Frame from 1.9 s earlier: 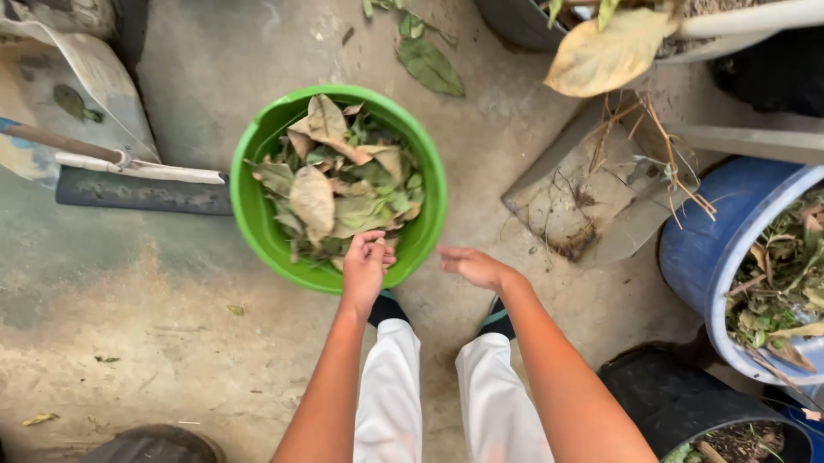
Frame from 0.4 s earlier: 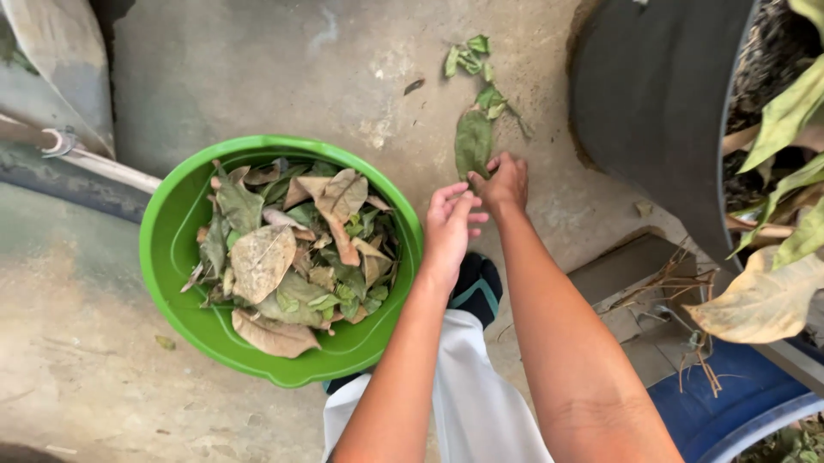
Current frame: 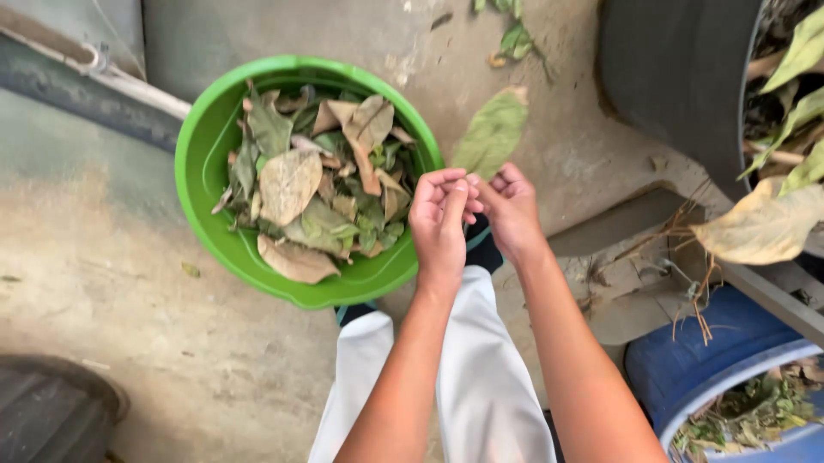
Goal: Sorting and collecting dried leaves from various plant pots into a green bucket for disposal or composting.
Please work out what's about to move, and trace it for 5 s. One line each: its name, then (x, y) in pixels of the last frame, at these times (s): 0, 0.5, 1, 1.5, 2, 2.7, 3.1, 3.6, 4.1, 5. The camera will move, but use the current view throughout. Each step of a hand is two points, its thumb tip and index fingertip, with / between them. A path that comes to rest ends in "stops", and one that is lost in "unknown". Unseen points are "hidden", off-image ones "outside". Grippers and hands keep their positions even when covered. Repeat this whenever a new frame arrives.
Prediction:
broad green leaf: (491, 132) (372, 268) stops
small green leafy sprig: (510, 26) (510, 26) (496, 74) (345, 221) hidden hidden hidden hidden hidden hidden
small brown leaf scrap: (497, 59) (497, 59) (497, 59) (497, 59) (429, 129) hidden hidden hidden hidden hidden
large yellow-brown dried leaves: (762, 224) (762, 224) (762, 224) (762, 224) (762, 224) (762, 224) (713, 211) (671, 200) (758, 224) (731, 233)
left hand: (461, 184)/(461, 176) (485, 186)/(482, 177) (498, 167)/(488, 153) (385, 224)/(344, 201) (426, 209)/(420, 185) (415, 277)/(407, 261) (507, 255)/(503, 216) (650, 221)/(660, 165) (570, 245)/(580, 210) (587, 245)/(578, 206)
right hand: (474, 187)/(483, 186) (485, 129)/(515, 102) (497, 123)/(509, 121) (380, 240)/(384, 236) (441, 152)/(440, 123) (398, 280)/(404, 247) (717, 154)/outside (705, 171)/(754, 148) outside (792, 184)/outside

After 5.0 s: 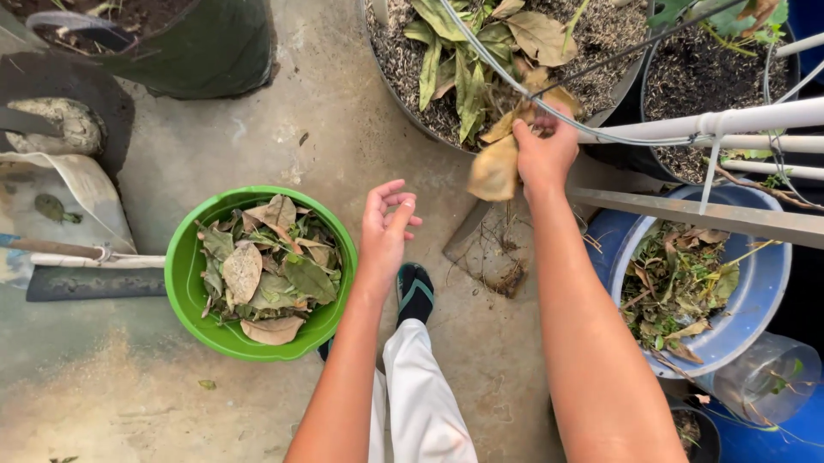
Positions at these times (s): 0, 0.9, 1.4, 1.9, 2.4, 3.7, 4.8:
large yellow-brown dried leaves: (500, 161) (529, 246) (513, 251) (499, 154) (518, 192) (588, 440) (598, 420)
dried leaf with soil clump: hidden (470, 192) (454, 204) (462, 118) (407, 137) (550, 302) (552, 360)
left hand: (408, 203)/(401, 184) (451, 200)/(445, 189) (454, 192)/(450, 174) (449, 116)/(424, 89) (393, 133)/(387, 118) (547, 311)/(545, 300) (545, 331)/(547, 331)
right hand: (517, 120)/(532, 107) (520, 214)/(522, 198) (508, 226)/(505, 213) (509, 120)/(513, 115) (511, 170)/(512, 158) (587, 427)/(586, 422) (597, 391)/(596, 384)

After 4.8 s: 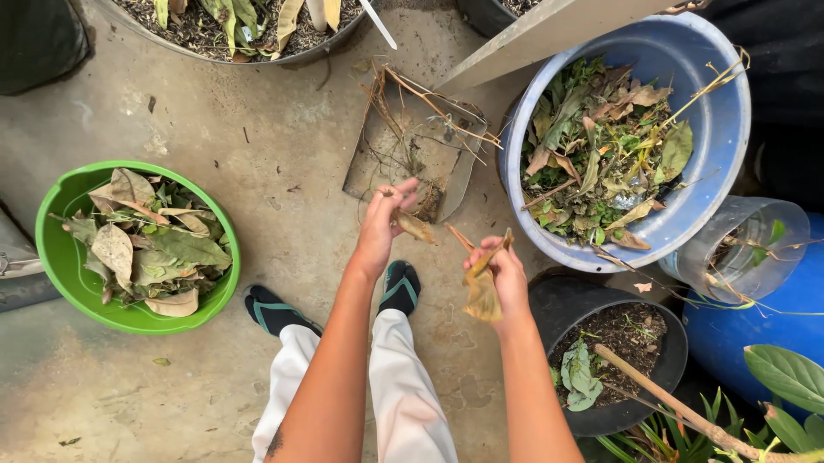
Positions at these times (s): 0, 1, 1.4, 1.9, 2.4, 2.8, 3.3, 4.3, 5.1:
large yellow-brown dried leaves: (483, 280) (464, 322) (410, 325) (182, 327) (138, 298) (138, 298) (138, 298) (138, 298) hidden
dried leaf with soil clump: (415, 226) (435, 288) hidden hidden hidden hidden hidden hidden hidden
bunch of long wilted green leaves: (232, 15) (232, 15) (232, 15) (232, 15) (232, 15) (232, 15) outside outside (192, 253)
left hand: (395, 194)/(403, 195) (457, 231)/(463, 227) (344, 223)/(356, 211) (170, 350)/(176, 334) (178, 353)/(172, 341) (221, 269)/(216, 258) (189, 48)/(177, 29) (147, 37)/(170, 45) (149, 272)/(152, 274)
right hand: (488, 251)/(487, 243) (449, 265)/(438, 275) (394, 283)/(393, 289) (184, 299)/(189, 304) (164, 306)/(128, 265) (239, 182)/(231, 149) (227, 27)/outside (204, 24)/(199, 0) (177, 277)/(134, 245)

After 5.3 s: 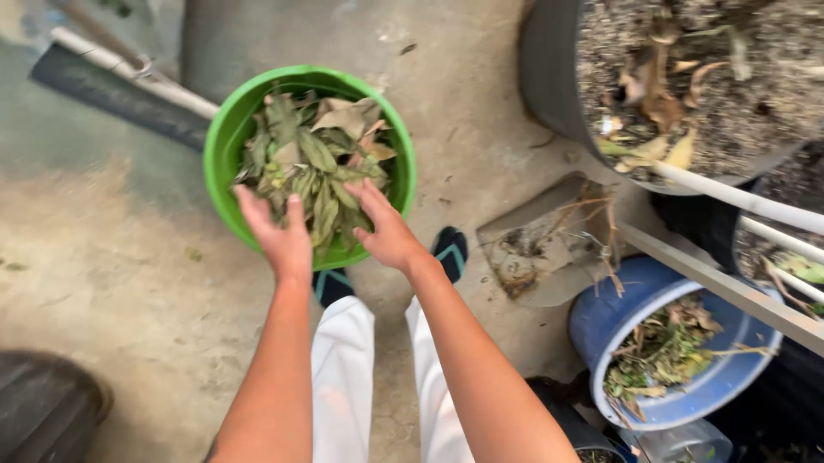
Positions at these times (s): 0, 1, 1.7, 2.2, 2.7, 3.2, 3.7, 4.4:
clump of brown dried leaves: (654, 96) (634, 77) (642, 80) (636, 92) (458, 176) (344, 175) stops
left hand: (296, 201)/(242, 185) (560, 171)/(565, 120) (551, 168)/(548, 123) (540, 164)/(535, 120) (379, 196)/(367, 179) (322, 248)/(310, 240) (542, 163)/(536, 137) (529, 175)/(523, 149)
right hand: (357, 230)/(345, 184) (588, 147)/(642, 84) (603, 95)/(673, 56) (621, 101)/(634, 86) (447, 189)/(449, 167) (456, 145)/(454, 135) (590, 163)/(609, 143) (613, 149)/(616, 144)

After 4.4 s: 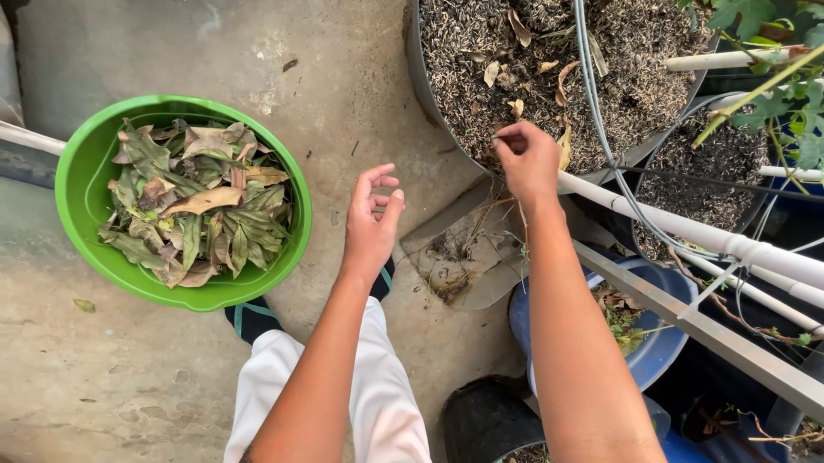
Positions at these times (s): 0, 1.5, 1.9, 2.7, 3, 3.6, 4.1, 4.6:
small white scrap: hidden (517, 277) (481, 267) (481, 267) (481, 267) (481, 267) hidden hidden
small yellow leaf with dry scraps: (564, 148) (564, 148) (564, 148) (564, 148) (576, 132) (600, 99) (598, 88) (606, 64)
left hand: (401, 195)/(391, 168) (489, 298)/(488, 257) (373, 288)/(373, 270) (330, 254)/(326, 229) (456, 215)/(469, 189) (472, 195)/(481, 161) (476, 173)/(488, 135) (471, 168)/(481, 130)
right hand: (494, 145)/(497, 139) (524, 332)/(529, 329) (413, 328)/(422, 317) (454, 176)/(454, 161) (528, 153)/(574, 119) (574, 127)/(601, 113) (580, 98)/(596, 99) (597, 73)/(606, 57)

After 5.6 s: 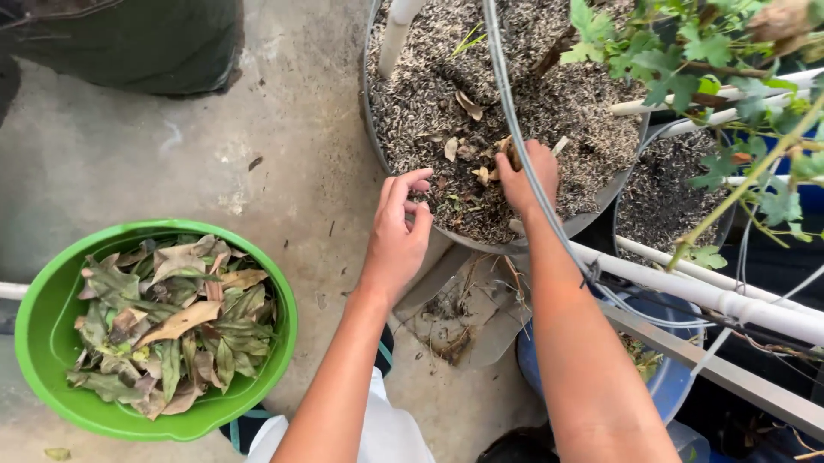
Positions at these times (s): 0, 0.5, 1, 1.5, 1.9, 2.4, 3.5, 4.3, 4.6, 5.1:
small yellow leaf with dry scraps: (510, 150) (506, 151) (501, 151) (497, 151) (480, 116) (471, 104) (451, 168) (139, 360) stops
left hand: (426, 207)/(429, 173) (426, 207)/(429, 171) (422, 204)/(425, 169) (419, 202)/(423, 171) (419, 201)/(422, 169) (410, 202)/(411, 169) (379, 212)/(374, 189) (133, 398)/(108, 383) (215, 418)/(222, 410) (246, 454)/(261, 442)
right hand: (500, 156)/(515, 159) (495, 168)/(509, 160) (516, 159)/(519, 174) (487, 153)/(496, 152) (478, 117)/(485, 111) (472, 108)/(480, 101) (434, 163)/(437, 152) (182, 323)/(220, 295) (282, 353)/(276, 349) (267, 443)/(259, 442)

